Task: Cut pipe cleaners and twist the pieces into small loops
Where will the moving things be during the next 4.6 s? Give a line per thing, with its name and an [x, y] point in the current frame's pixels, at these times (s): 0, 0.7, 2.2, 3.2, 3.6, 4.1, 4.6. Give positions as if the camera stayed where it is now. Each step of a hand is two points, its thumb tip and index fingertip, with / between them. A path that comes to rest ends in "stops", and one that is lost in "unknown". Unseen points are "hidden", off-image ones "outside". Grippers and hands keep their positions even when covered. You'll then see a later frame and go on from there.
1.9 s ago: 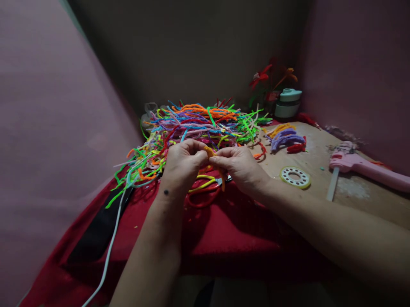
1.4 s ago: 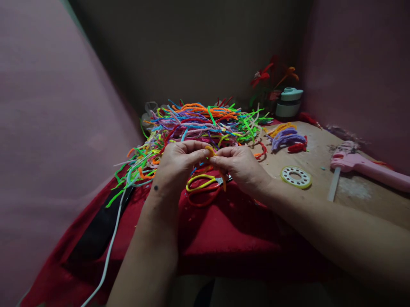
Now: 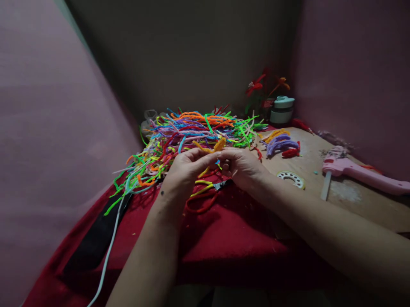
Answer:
short orange pipe cleaner loop: [217, 148] [214, 153] [211, 152] [214, 152] [215, 151] [218, 157] [217, 150]
left hand: [217, 154]/[214, 155] [215, 163]/[215, 168] [214, 159]/[213, 164] [216, 157]/[211, 159] [217, 159]/[213, 162] [219, 161]/[219, 160] [216, 160]/[212, 160]
right hand: [216, 156]/[219, 155] [218, 153]/[217, 161] [213, 154]/[214, 156] [213, 157]/[213, 155] [211, 151]/[214, 157] [214, 144]/[218, 152] [212, 156]/[216, 157]

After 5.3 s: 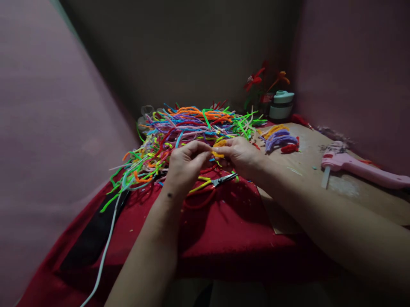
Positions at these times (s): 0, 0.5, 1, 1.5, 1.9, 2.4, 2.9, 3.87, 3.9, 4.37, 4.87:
short orange pipe cleaner loop: [217, 149] [216, 148] [213, 148] [218, 144] [217, 144] [201, 149] [202, 154] [209, 169] [209, 169] [209, 165] [208, 165]
left hand: [212, 153]/[213, 155] [212, 161]/[213, 164] [212, 155]/[216, 167] [201, 161]/[205, 164] [216, 158]/[217, 169] [202, 149]/[203, 152] [206, 159]/[206, 162] [215, 164]/[208, 172] [215, 164]/[208, 172] [211, 163]/[211, 169] [211, 162]/[207, 172]
right hand: [213, 153]/[216, 156] [214, 153]/[214, 159] [212, 156]/[208, 159] [214, 144]/[215, 149] [212, 146]/[213, 151] [202, 164]/[208, 170] [207, 168]/[212, 175] [209, 148]/[209, 151] [209, 147]/[209, 151] [206, 154]/[208, 154] [212, 150]/[206, 153]

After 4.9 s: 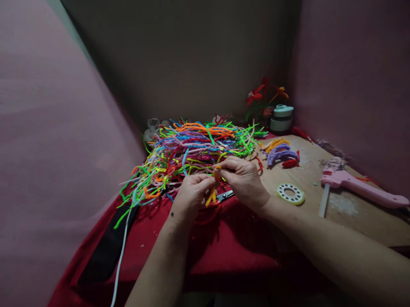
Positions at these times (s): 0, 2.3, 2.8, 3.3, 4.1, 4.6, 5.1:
long orange pipe cleaner: hidden hidden hidden hidden hidden [139, 155] [142, 147]
right hand: [217, 169]/[213, 172] [204, 198]/[201, 203] [204, 202]/[200, 208] [206, 202]/[202, 208] [203, 201]/[202, 205] stops

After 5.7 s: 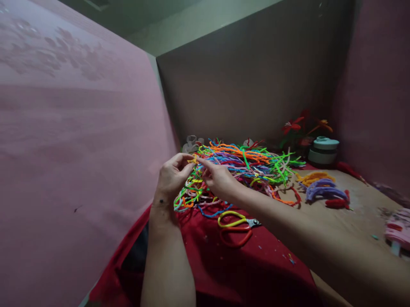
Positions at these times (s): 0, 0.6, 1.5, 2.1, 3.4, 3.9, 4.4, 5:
long orange pipe cleaner: [194, 160] [257, 147] [257, 177] [258, 185] [301, 173] [289, 171] [289, 173] [299, 170]
left hand: [194, 165]/[195, 161] [183, 166]/[186, 164] [229, 163]/[236, 165] [222, 160]/[234, 165] [261, 174]/[257, 183] [264, 186]/[261, 189] [261, 187]/[260, 189] [239, 225]/[242, 228]
right hand: [207, 178]/[194, 166] [253, 146]/[251, 149] [285, 162]/[285, 168] [299, 160]/[295, 176] [267, 176]/[264, 178] [266, 177]/[264, 184] [269, 182]/[266, 185] [280, 175]/[278, 178]

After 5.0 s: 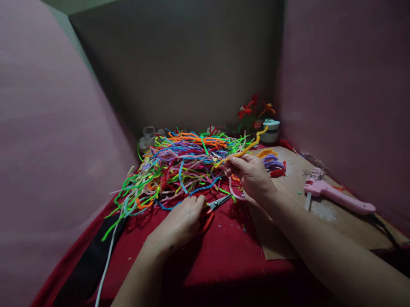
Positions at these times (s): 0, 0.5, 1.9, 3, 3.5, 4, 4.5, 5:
long orange pipe cleaner: [244, 151] [249, 146] [234, 155] [231, 160] [239, 152] stops
scissors with yellow and red handles: [208, 211] [198, 185] [204, 186] [205, 189] [204, 185] [206, 187] stops
left hand: [199, 214]/[203, 215] [197, 194]/[201, 186] [195, 194]/[202, 180] [195, 197]/[201, 185] [194, 196]/[199, 182] [197, 196]/[202, 183] [196, 198]/[202, 183] [197, 201]/[203, 187]
right hand: [229, 158]/[228, 161] [230, 156]/[230, 158] [225, 165]/[227, 168] [230, 170]/[235, 172] [229, 159]/[231, 164] [227, 161]/[229, 166] stops

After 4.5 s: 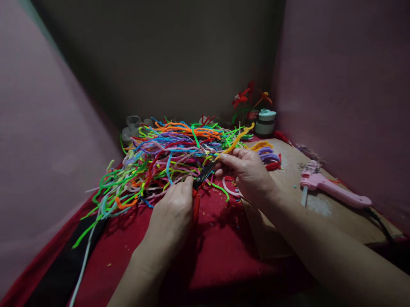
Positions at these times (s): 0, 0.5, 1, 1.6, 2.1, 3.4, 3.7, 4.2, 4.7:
long orange pipe cleaner: [234, 144] [233, 145] [232, 146] [230, 150] [227, 152] [233, 147] [232, 147] [232, 147] [227, 150]
left hand: [185, 196]/[193, 179] [186, 199]/[193, 183] [185, 198]/[193, 184] [187, 200]/[194, 188] [185, 197]/[191, 181] stops

